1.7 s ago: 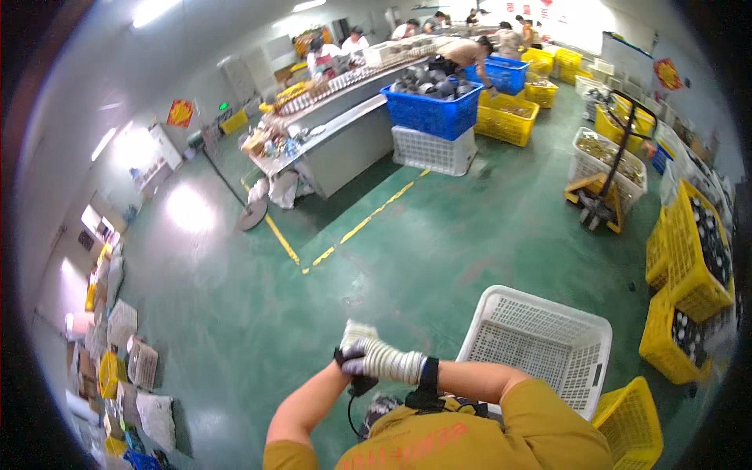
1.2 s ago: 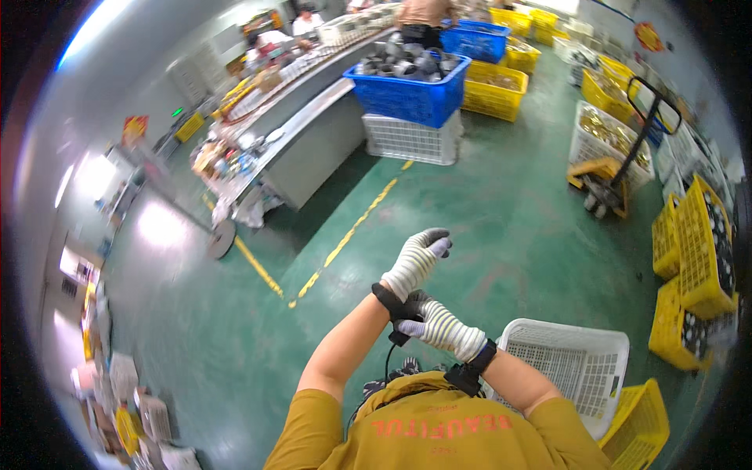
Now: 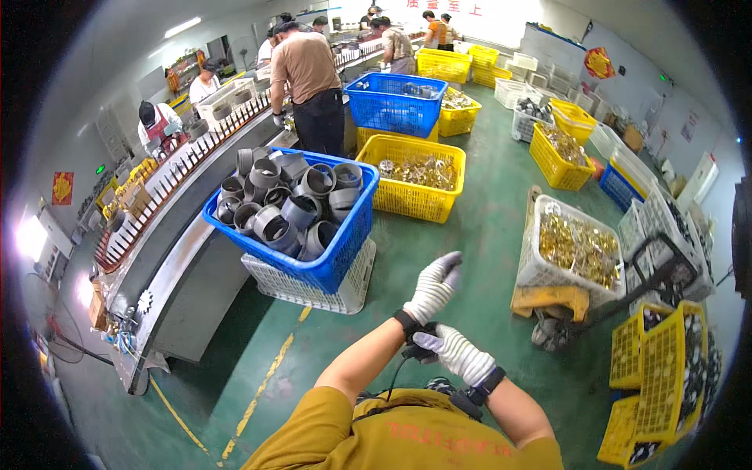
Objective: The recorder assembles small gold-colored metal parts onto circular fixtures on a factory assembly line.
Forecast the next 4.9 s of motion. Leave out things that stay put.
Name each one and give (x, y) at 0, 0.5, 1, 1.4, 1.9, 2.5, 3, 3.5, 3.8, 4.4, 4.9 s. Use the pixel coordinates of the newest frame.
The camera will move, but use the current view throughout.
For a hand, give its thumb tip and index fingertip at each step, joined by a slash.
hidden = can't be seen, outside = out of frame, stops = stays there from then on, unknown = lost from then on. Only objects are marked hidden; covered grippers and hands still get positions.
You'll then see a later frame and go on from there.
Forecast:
left hand: (457, 269)/(458, 254) (380, 186)/(381, 185) (358, 174)/(356, 176) (360, 167)/(357, 172) (377, 139)/(371, 143) (393, 151)/(390, 154) (417, 173)/(406, 170) (427, 182)/(419, 187) (425, 176)/(423, 183) (429, 173)/(424, 183) (420, 172)/(419, 171)
right hand: (417, 335)/(412, 336) (399, 202)/(393, 211) (413, 156)/(411, 166) (447, 174)/(448, 179) (456, 157)/(458, 161) (478, 128)/(483, 131) (442, 177)/(450, 184) (439, 175)/(442, 175) (437, 175)/(440, 175) (439, 176)/(442, 176) (432, 168)/(434, 169)

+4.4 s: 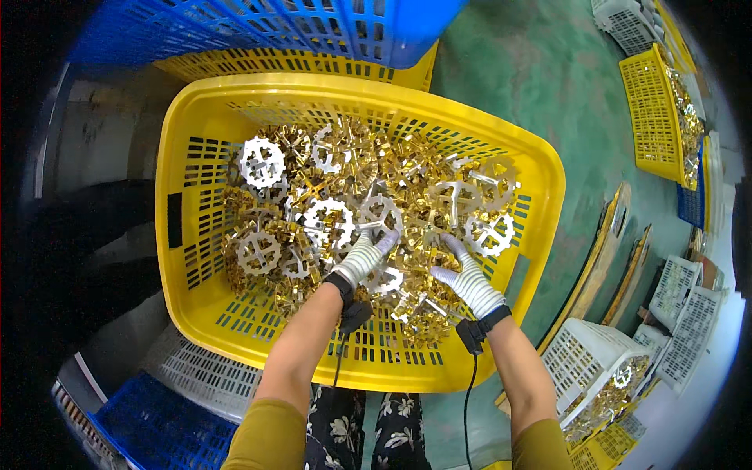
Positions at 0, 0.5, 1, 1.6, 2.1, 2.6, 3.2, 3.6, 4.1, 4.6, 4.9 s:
gold and silver spoked fixture: (380, 219) (350, 260) (273, 334) outside hidden hidden hidden outside outside outside outside
left hand: (399, 235)/(381, 225) (365, 294)/(360, 271) (281, 350)/(270, 331) outside unknown
right hand: (432, 276)/(444, 240) (409, 315)/(419, 272) (365, 387)/(366, 337) outside unknown

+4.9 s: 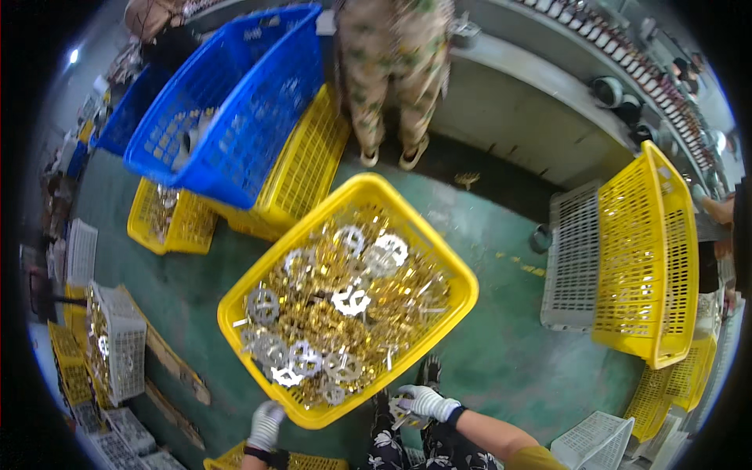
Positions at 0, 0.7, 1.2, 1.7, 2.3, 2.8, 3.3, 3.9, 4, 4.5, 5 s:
gold and silver spoked fixture: (408, 410) (501, 261) (486, 242) (470, 244) (574, 82) (553, 96) (563, 85) stops
gold and silver spoked fixture: (466, 180) (466, 180) (466, 180) (444, 200) (620, 141) (646, 128) (621, 92) (629, 90) (628, 91) (590, 88) (584, 85)
gray plastic ring: hidden hidden hidden hidden (607, 98) (607, 98) (607, 98) (607, 98) (607, 98) (608, 100) (597, 113)
left hand: (282, 411)/(280, 405) (505, 251)/(500, 250) (483, 223)/(482, 232) (468, 227)/(469, 237) (576, 74)/(570, 77) (551, 88)/(539, 78) (627, 90)/(616, 79) (623, 69)/(615, 76) (625, 68)/(616, 75) (587, 76)/(593, 84) (587, 77)/(587, 82)
right hand: (398, 402)/(398, 390) (527, 193)/(522, 195) (474, 172)/(478, 181) (449, 200)/(448, 201) (634, 132)/(623, 133) (658, 120)/(653, 126) (625, 81)/(621, 82) (640, 87)/(629, 85) (638, 89)/(627, 88) (614, 105)/(616, 105) (608, 112)/(603, 113)

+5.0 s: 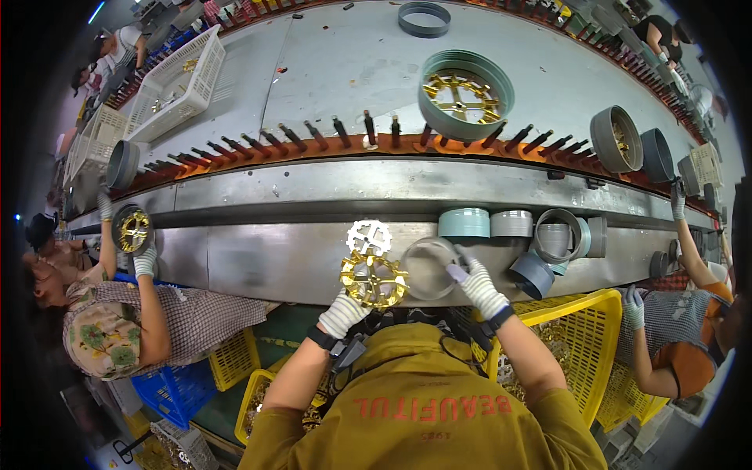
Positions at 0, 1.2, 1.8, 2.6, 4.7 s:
gold and silver spoked fixture: (374, 278) (430, 273) (436, 269) (440, 265) (449, 265)
left hand: (371, 273)/(384, 263) (403, 280)/(392, 261) (418, 280)/(416, 256) (427, 274)/(419, 253) (438, 263)/(434, 246)
right hand: (448, 269)/(454, 249) (433, 281)/(434, 267) (438, 275)/(443, 269) (430, 277)/(435, 273) (442, 268)/(446, 259)

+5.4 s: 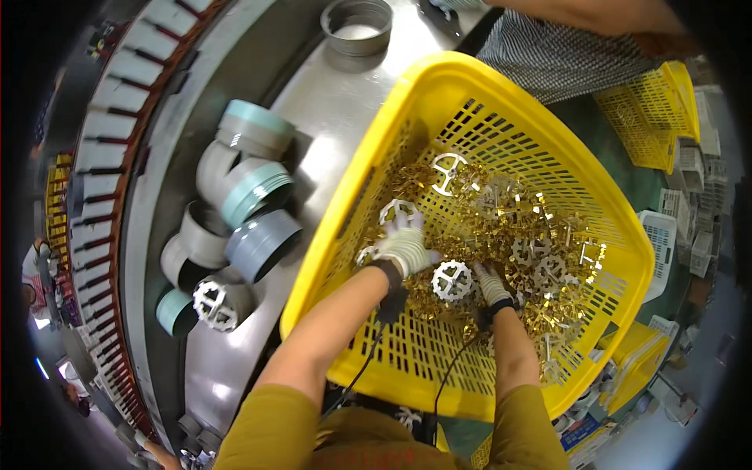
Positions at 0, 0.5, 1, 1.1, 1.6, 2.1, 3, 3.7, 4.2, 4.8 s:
gold and silver spoked fixture: (216, 304) (216, 304) (216, 304) (216, 304) (216, 304) (216, 304) (216, 304) (230, 307) (217, 321) (226, 313)
gray plastic ring: (227, 302) (227, 302) (227, 302) (227, 302) (227, 302) (227, 302) (227, 302) (216, 319) (219, 319) (228, 311)
bunch of gold spoked fixtures: (444, 268) (424, 272) (442, 272) (451, 270) (267, 429) (181, 391) (200, 400) stops
left hand: (435, 259)/(413, 215) (399, 258)/(380, 244) (430, 280)/(424, 248) (441, 280)/(436, 244) (342, 407)/(254, 308) (186, 410)/(169, 392) (220, 405)/(210, 398) (234, 339)/(224, 313) (240, 340)/(220, 317) (235, 316)/(230, 303)
right hand: (475, 261)/(485, 264) (466, 261)/(460, 275) (445, 293)/(458, 278) (460, 287)/(472, 272) (473, 350)/(519, 295) (195, 390)/(185, 375) (224, 389)/(224, 378) (229, 315)/(234, 306) (215, 327)/(221, 318) (225, 319)/(231, 310)

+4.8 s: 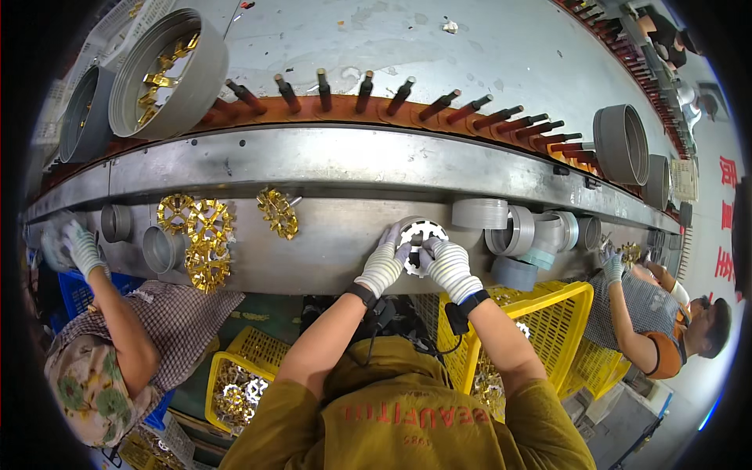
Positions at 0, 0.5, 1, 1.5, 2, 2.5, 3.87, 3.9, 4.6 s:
gold and silver spoked fixture: (422, 247) (419, 247) (415, 245) (422, 249) (426, 249) (421, 251) (419, 247) (416, 246) (562, 95)
gray plastic ring: (416, 243) (413, 243) (410, 243) (415, 248) (414, 244) (416, 246) (419, 246) (416, 245) (559, 93)
left hand: (405, 246)/(394, 226) (410, 250)/(403, 231) (413, 258)/(393, 228) (413, 276)/(389, 240) (399, 267)/(380, 233) (412, 266)/(385, 233) (406, 252)/(386, 230) (404, 252)/(383, 230) (290, 272)/(288, 255)
right hand: (423, 252)/(426, 249) (421, 252)/(424, 249) (415, 248)/(419, 242) (424, 252)/(429, 245) (425, 253)/(426, 246) (417, 257)/(421, 251) (418, 255)/(423, 252) (416, 256)/(421, 252) (508, 120)/(505, 111)

